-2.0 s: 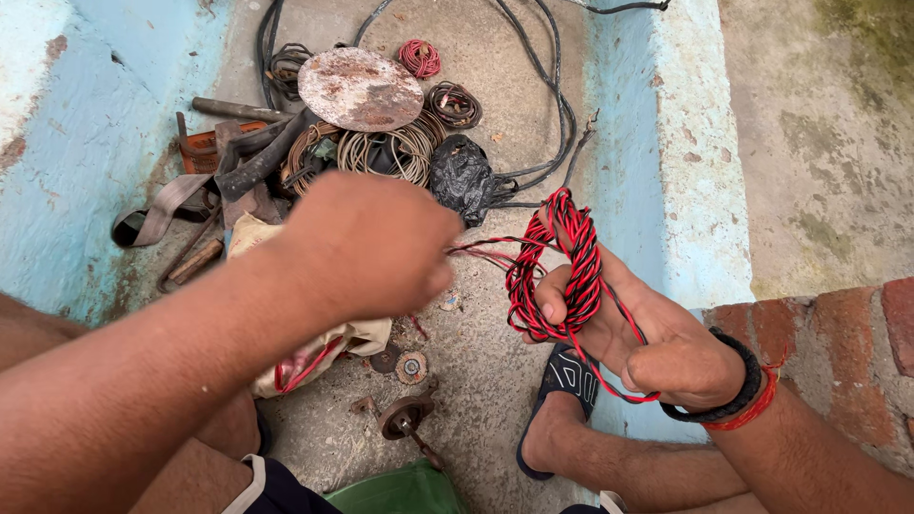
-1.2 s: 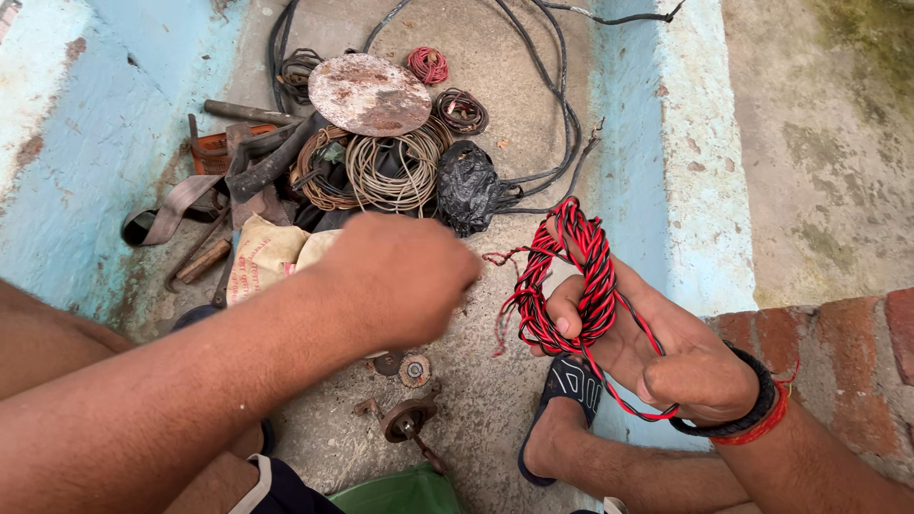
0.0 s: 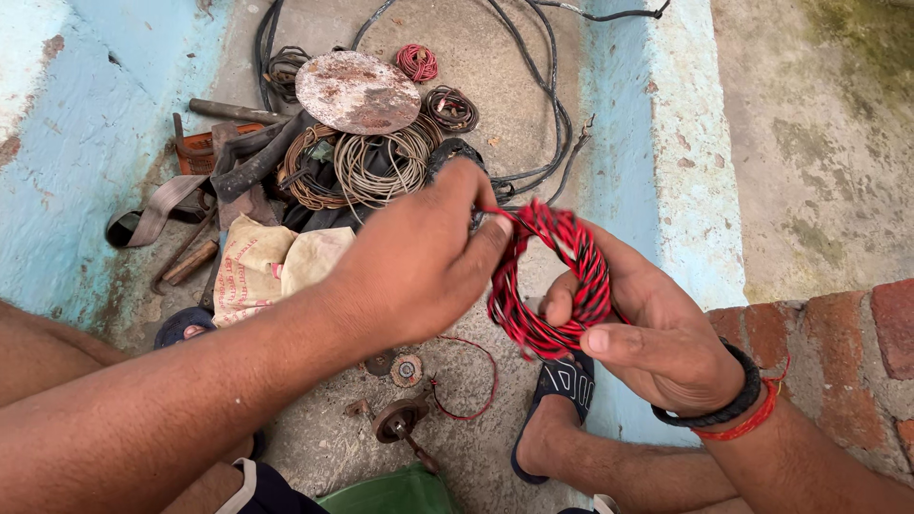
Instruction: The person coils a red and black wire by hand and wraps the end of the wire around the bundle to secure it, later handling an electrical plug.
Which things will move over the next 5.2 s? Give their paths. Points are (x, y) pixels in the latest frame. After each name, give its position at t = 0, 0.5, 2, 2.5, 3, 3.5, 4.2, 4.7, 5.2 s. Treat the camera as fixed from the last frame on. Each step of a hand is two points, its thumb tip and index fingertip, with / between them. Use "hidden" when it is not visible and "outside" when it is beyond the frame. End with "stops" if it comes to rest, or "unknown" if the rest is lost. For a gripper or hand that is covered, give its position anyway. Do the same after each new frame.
red and black twisted wire coil: (548, 280) (554, 290) (546, 327) (542, 288) (523, 300) (541, 293) (643, 236) (632, 229) (567, 272)
left hand: (500, 226)/(475, 203) (398, 81)/(408, 109) (494, 262)/(512, 246) (525, 273)/(535, 284) (524, 287)/(537, 253) (505, 310)/(478, 278) (426, 354)/(426, 317) (456, 331)/(447, 274) (532, 327)/(508, 326)
right hand: (598, 338)/(548, 227) (583, 331)/(536, 250) (608, 309)/(565, 319) (578, 286)/(554, 260) (532, 324)/(516, 300) (537, 311)/(549, 305) (653, 218)/(651, 205) (639, 214)/(632, 205) (578, 261)/(555, 243)

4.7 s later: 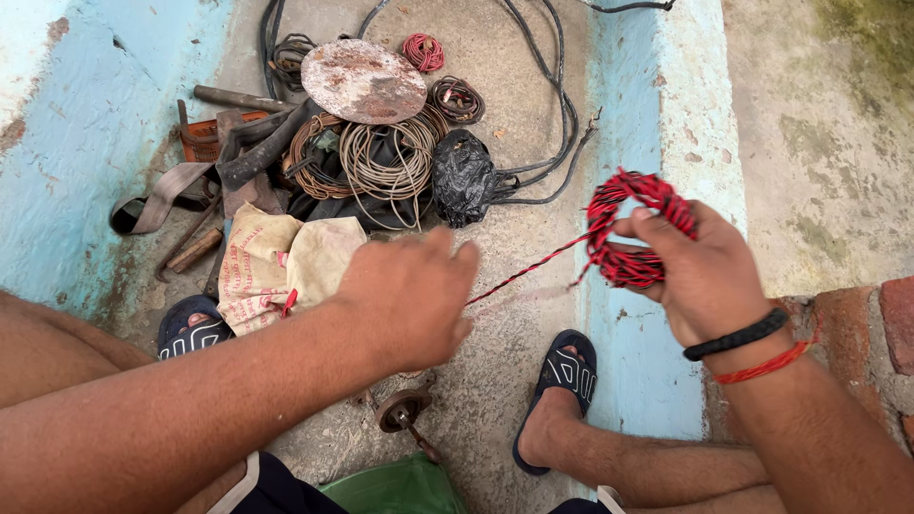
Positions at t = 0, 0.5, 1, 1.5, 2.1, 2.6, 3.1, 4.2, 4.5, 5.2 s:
red and black twisted wire coil: (638, 230) (573, 271) (635, 232) (600, 252) (600, 258) (593, 250) (575, 262) (531, 255) (537, 250) (537, 278)
left hand: (460, 327)/(452, 270) (537, 325)/(513, 324) (385, 433)/(400, 409) (551, 343)/(519, 318) (465, 364)/(445, 351) (519, 297)/(497, 271) (516, 292)/(527, 289) (537, 275)/(531, 233) (520, 296)/(499, 227) (515, 347)/(520, 268)
right hand: (645, 215)/(637, 206) (584, 260)/(560, 241) (651, 221)/(631, 202) (616, 243)/(591, 218) (617, 246)/(590, 223) (616, 239)/(582, 215) (611, 253)/(581, 263) (548, 275)/(522, 273) (563, 260)/(540, 268) (564, 272)/(547, 263)

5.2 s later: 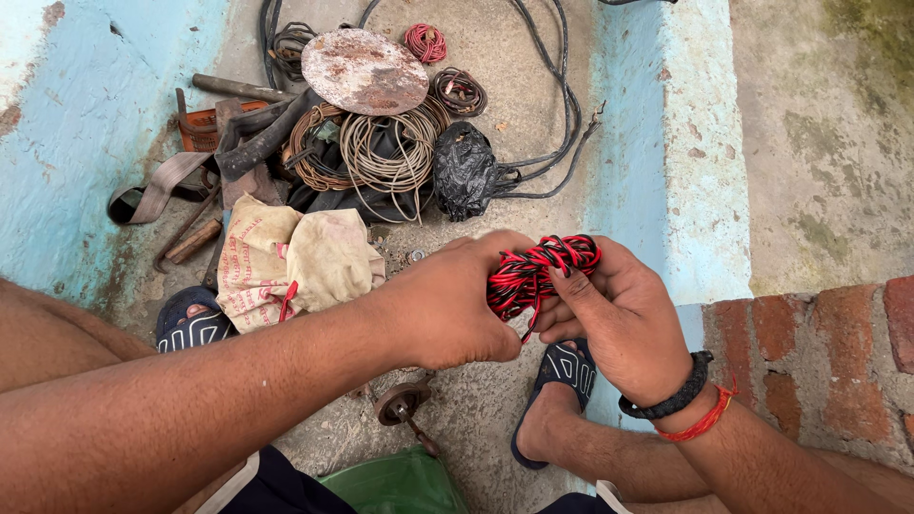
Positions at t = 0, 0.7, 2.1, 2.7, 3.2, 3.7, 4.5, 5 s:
red and black twisted wire coil: (538, 274) (493, 195) (510, 194) (495, 76) (519, 89) (555, 171) (517, 192) (460, 193)
left hand: (515, 344)/(521, 263) (502, 253)/(486, 241) (488, 227)/(487, 208) (482, 139)/(479, 140) (498, 126)/(505, 117) (535, 205)/(534, 201) (495, 228)/(473, 234) (451, 224)/(452, 227)
right hand: (566, 268)/(549, 258) (562, 282)/(554, 263) (633, 266)/(653, 200) (687, 183)/(651, 192) (651, 291)/(644, 283) (566, 216)/(547, 251) (545, 264)/(515, 265) (617, 233)/(590, 241)

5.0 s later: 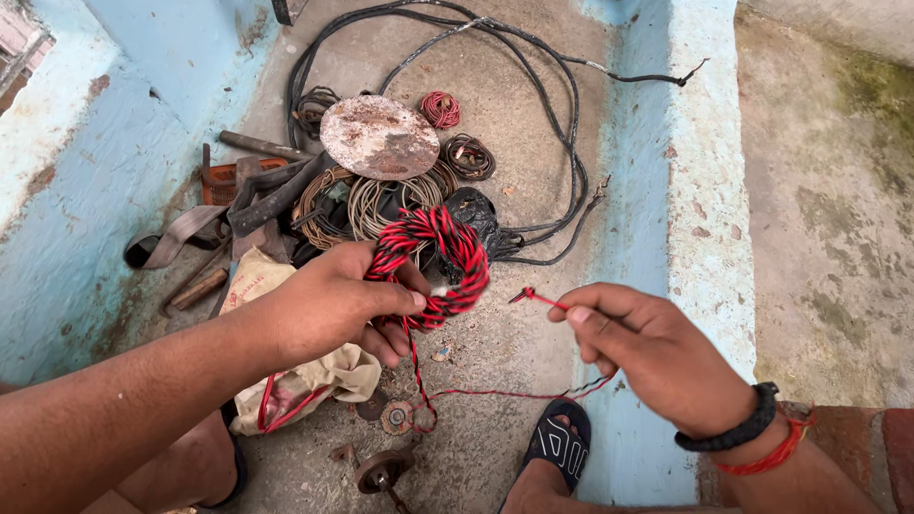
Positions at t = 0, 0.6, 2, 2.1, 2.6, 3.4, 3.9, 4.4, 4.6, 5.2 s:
red and black twisted wire coil: (428, 267) (459, 358) (493, 401) (492, 393) (486, 384) (481, 412) (491, 385) (503, 388) (504, 397) (496, 408)
left hand: (415, 298)/(420, 298) (439, 384)/(453, 358) (172, 17)/(181, 27) (284, 91)/(287, 86) (467, 398)/(452, 345) (456, 394)/(453, 330) (404, 224)/(403, 264) (328, 197)/(287, 124) (446, 365)/(458, 279) (428, 296)/(424, 283)
right hand: (580, 314)/(557, 318) (551, 342)/(489, 346) (517, 379)/(505, 410) (516, 369)/(503, 400) (517, 351)/(492, 381) (524, 378)/(497, 416) (532, 357)/(506, 390) (536, 350)/(515, 382) (544, 354)/(520, 388) (532, 354)/(504, 395)

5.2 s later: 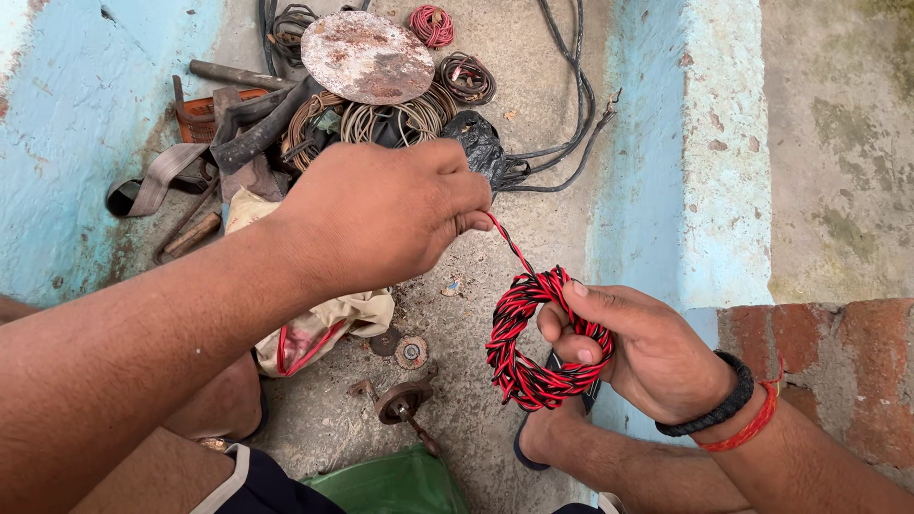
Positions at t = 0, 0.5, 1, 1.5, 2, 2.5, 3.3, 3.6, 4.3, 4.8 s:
red and black twisted wire coil: (548, 338) (549, 354) (528, 330) (517, 331) (532, 316) (559, 318) (697, 232) (619, 266) (580, 291) (556, 290)
left hand: (473, 225)/(466, 212) (493, 292)/(496, 282) (500, 310)/(514, 321) (536, 353)/(541, 349) (495, 342)/(489, 292) (467, 340)/(478, 295) (351, 326)/(356, 307) (465, 306)/(454, 272) (511, 283)/(542, 282) (526, 282)/(539, 291)
right hand: (580, 283)/(551, 326) (591, 298)/(570, 352) (580, 298)/(548, 331) (546, 316)/(516, 326) (547, 318)/(552, 324) (591, 309)/(582, 321) (764, 187)/(730, 217) (672, 235)/(640, 256) (650, 277)/(611, 282) (586, 301)/(564, 284)

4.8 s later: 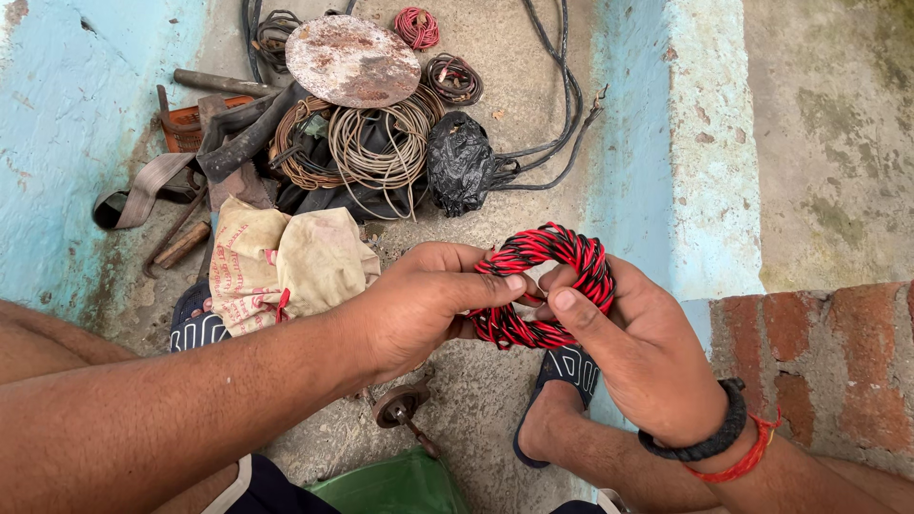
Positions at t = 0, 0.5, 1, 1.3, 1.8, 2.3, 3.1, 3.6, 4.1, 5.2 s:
red and black twisted wire coil: (543, 287) (545, 274) (623, 227) (696, 198) (610, 234) (567, 253) (548, 274) (525, 293) (518, 286) (466, 200)
left hand: (513, 280)/(527, 289) (518, 326)/(522, 284) (458, 343)/(478, 250) (374, 357)/(388, 333) (498, 331)/(480, 296) (506, 288)/(489, 285) (492, 287)/(489, 276) (523, 307)/(525, 261) (523, 316)/(523, 292) (470, 180)/(486, 205)
right hand: (572, 297)/(551, 281) (568, 279)/(557, 259) (665, 211)/(645, 210) (745, 177)/(723, 183) (658, 221)/(632, 216) (616, 258)/(582, 250) (582, 292)/(556, 269) (566, 295)/(540, 265) (562, 282)/(540, 268) (560, 264)/(566, 251)

